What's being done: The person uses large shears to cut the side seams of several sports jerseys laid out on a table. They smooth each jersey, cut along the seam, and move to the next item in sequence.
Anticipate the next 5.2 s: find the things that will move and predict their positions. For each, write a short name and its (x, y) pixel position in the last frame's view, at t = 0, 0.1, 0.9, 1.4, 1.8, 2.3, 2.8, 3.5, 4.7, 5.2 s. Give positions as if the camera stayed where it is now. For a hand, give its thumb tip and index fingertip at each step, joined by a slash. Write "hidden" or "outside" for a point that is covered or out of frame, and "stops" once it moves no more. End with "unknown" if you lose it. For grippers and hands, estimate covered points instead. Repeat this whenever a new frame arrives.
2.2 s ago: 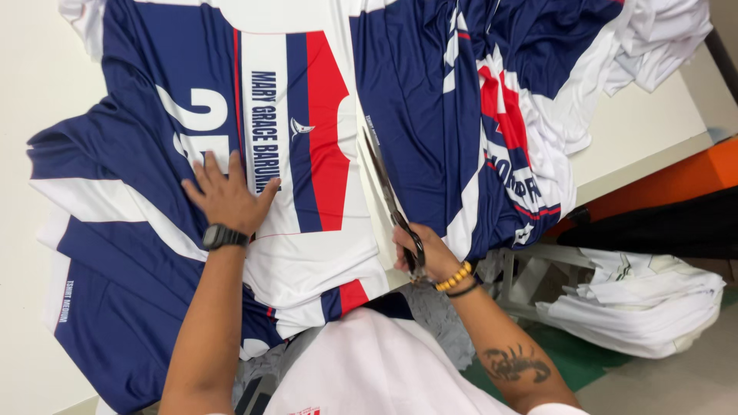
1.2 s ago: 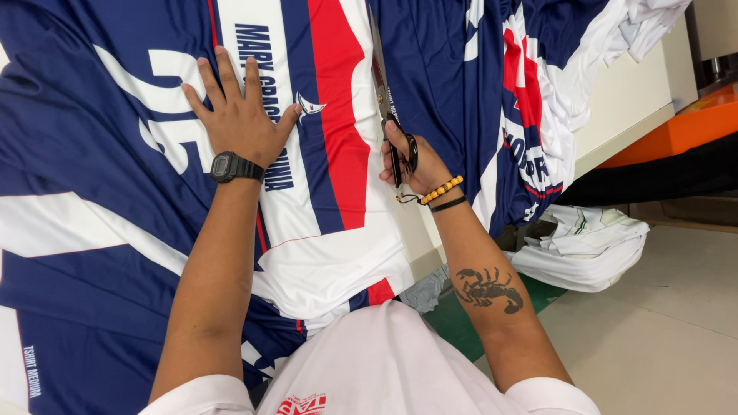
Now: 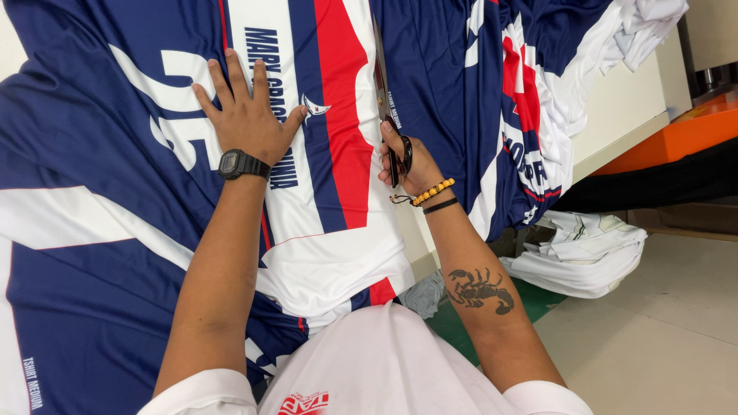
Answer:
large black-handled shears: (386, 118) (386, 117) (382, 103) (378, 96) (378, 82) (377, 76) (376, 53) (375, 32) outside outside
navy, white and red number 25 jersey panel: (198, 173) (197, 173) (196, 174) (193, 177) (190, 176) (189, 173) (186, 177) (184, 171) (153, 112) (153, 115)
left hand: (304, 109)/(257, 62) (304, 109)/(257, 61) (303, 110)/(254, 63) (303, 111)/(253, 64) (303, 113)/(254, 65) (302, 113)/(252, 65) (302, 114)/(253, 65) (300, 112)/(252, 61) (294, 109)/(242, 58) (295, 109)/(243, 59)
right hand: (386, 122)/(383, 152) (386, 122)/(383, 152) (383, 105)/(379, 139) (373, 102)/(377, 132) (380, 79)/(378, 116) (374, 78)/(378, 110) (378, 52)/(378, 89) (377, 30)/(377, 70) outside outside

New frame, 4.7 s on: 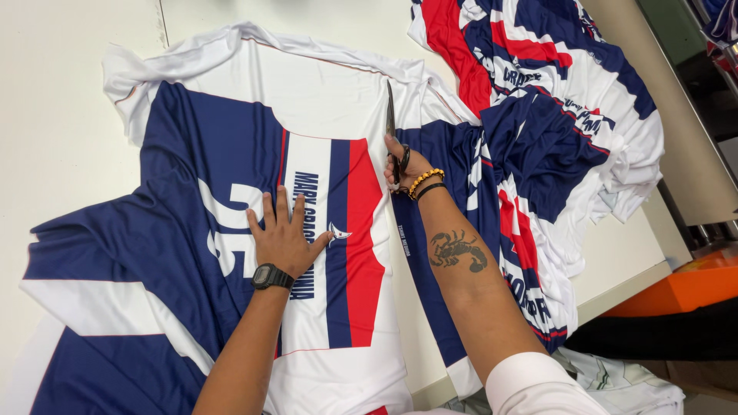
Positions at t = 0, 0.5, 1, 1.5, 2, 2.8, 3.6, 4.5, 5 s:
large black-handled shears: (392, 138) (392, 122) (394, 103) (392, 80) (373, 143) (356, 243) outside (287, 234) (279, 218)
navy, white and red number 25 jersey panel: (225, 231) (224, 232) (226, 229) (228, 230) (230, 283) (329, 335) outside hidden outside
left hand: (332, 234)/(299, 196) (333, 234)/(299, 196) (333, 233)/(300, 196) (334, 232)/(301, 195) (286, 228)/(247, 198) (335, 344)/(310, 313) outside unknown
right hand: (388, 131)/(392, 159) (390, 117)/(391, 148) (399, 96)/(391, 131) (394, 77)/(393, 107) (367, 187)/(384, 181) (340, 302)/(333, 282) outside (276, 285)/(295, 279) (269, 260)/(283, 268)

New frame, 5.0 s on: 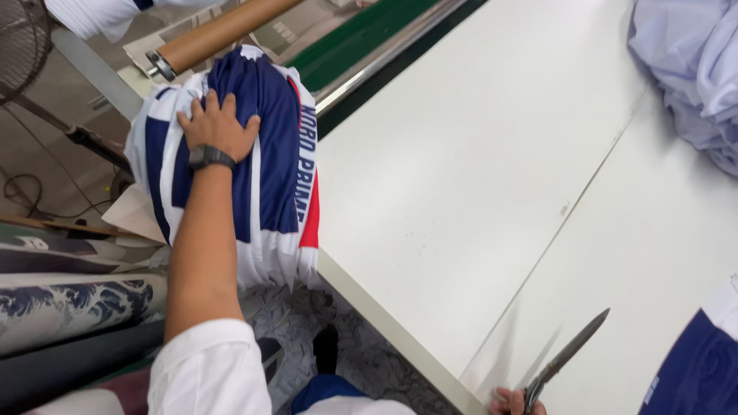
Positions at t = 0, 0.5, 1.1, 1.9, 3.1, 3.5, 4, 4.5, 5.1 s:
large black-handled shears: (550, 371) outside outside outside outside outside outside outside outside
long sheet of printed jersey fabric: (703, 363) (703, 363) outside (560, 394) (511, 353) (554, 352) (505, 403) (525, 357) (508, 371)
left hand: (256, 124)/(230, 98) (412, 274)/(406, 247) outside (462, 293)/(477, 261) (301, 307)/(309, 276) (586, 217)/(588, 215) (572, 314)/(586, 316) (580, 180)/(591, 139) (395, 406)/(410, 353)
right hand: (512, 382)/(504, 393) outside outside outside outside outside outside outside outside

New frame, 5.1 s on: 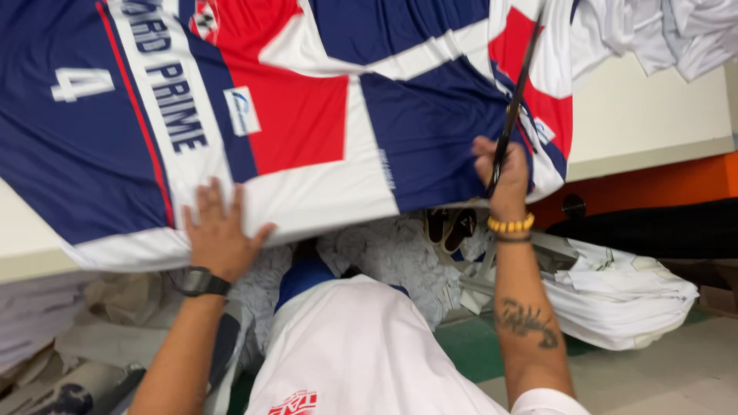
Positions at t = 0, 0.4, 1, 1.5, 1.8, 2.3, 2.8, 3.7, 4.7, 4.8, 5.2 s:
large black-handled shears: (511, 115) (504, 305) (444, 363) (430, 381) (418, 370) (415, 367) (416, 360) (411, 354) stops
long sheet of printed jersey fabric: (346, 104) (323, 147) (336, 171) (331, 216) (350, 229) (356, 239) (353, 246) (356, 253) stops
left hand: (277, 223)/(241, 180) (252, 279)/(262, 275) (367, 283)/(371, 276) (363, 321)/(364, 316) (372, 329)/(376, 330) (389, 337)/(386, 333) (391, 344)/(388, 345) (394, 348)/(387, 343) stops
right hand: (479, 163)/(490, 148) (490, 362)/(476, 326) (440, 396)/(443, 383) (434, 412)/(432, 397) (424, 413)/(422, 393) (419, 408)/(426, 398) (422, 402)/(419, 384) (411, 395)/(415, 380) (409, 393)/(416, 383) (408, 393)/(416, 383) (418, 394)/(412, 376)

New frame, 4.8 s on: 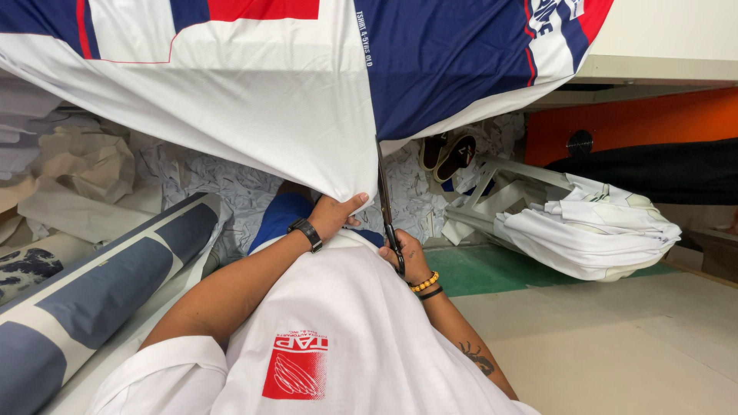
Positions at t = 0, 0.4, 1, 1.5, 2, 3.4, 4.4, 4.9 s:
large black-handled shears: (387, 216) (388, 209) (385, 191) (384, 190) (385, 197) (388, 172) (387, 175) (398, 171)
long sheet of printed jersey fabric: (340, 67) (342, 67) (340, 68) (342, 66) (342, 64) (351, 18) (354, 27) (359, 13)
left hand: (367, 195)/(362, 197) (366, 196)/(362, 200) (366, 199)/(364, 201) (367, 200)/(363, 203) (366, 200)/(364, 204) (367, 207)/(365, 212) (367, 206)/(367, 211) (352, 70)/(322, 11)
right hand: (378, 251)/(389, 249) (388, 243)/(385, 238) (381, 224)/(381, 220) (381, 226)/(382, 221) (377, 226)/(384, 225) (384, 209)/(385, 206) (375, 207)/(385, 211) (393, 209)/(398, 215)

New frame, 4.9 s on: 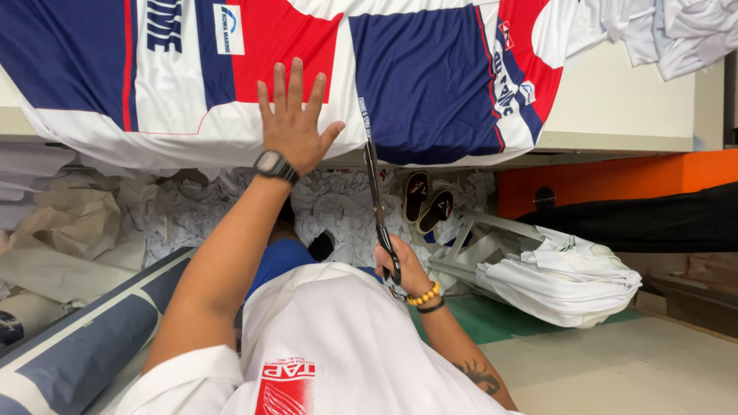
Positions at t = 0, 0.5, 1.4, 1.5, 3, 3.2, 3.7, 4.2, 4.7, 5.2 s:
large black-handled shears: (379, 213) (381, 207) (384, 209) (384, 208) (378, 187) (378, 185) (375, 159) (373, 148) (375, 142) (372, 124)
left hand: (342, 126)/(318, 76) (339, 127)/(303, 82) (340, 155)/(324, 101) unknown
right hand: (376, 249)/(379, 255) (380, 237)/(384, 249) (381, 239)/(387, 249) (379, 240)/(385, 250) (377, 215)/(384, 231) (375, 216)/(383, 231) (378, 185)/(378, 204) (375, 170)/(380, 194) (374, 167)/(384, 190) (373, 140)/(376, 163)

